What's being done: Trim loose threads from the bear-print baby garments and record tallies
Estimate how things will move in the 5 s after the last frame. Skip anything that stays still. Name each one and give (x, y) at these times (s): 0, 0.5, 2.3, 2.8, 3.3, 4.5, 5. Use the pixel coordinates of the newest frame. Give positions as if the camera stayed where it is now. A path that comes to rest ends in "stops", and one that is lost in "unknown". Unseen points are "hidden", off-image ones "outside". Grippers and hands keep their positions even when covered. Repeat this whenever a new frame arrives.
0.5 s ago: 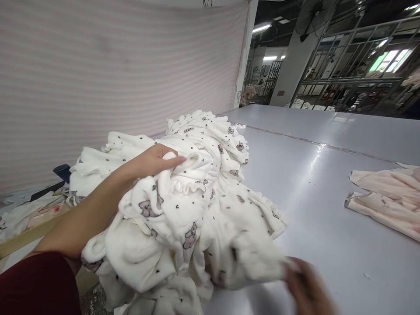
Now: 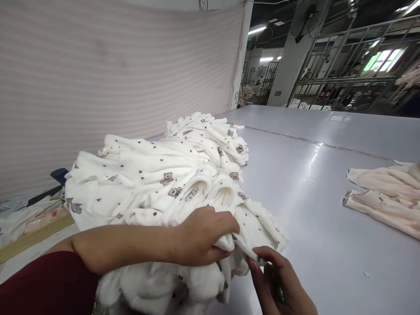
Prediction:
white bear-print baby garment: (203, 267) (205, 263) hidden hidden (223, 160) hidden hidden
green thread snips: (293, 278) (282, 272) hidden hidden outside hidden hidden

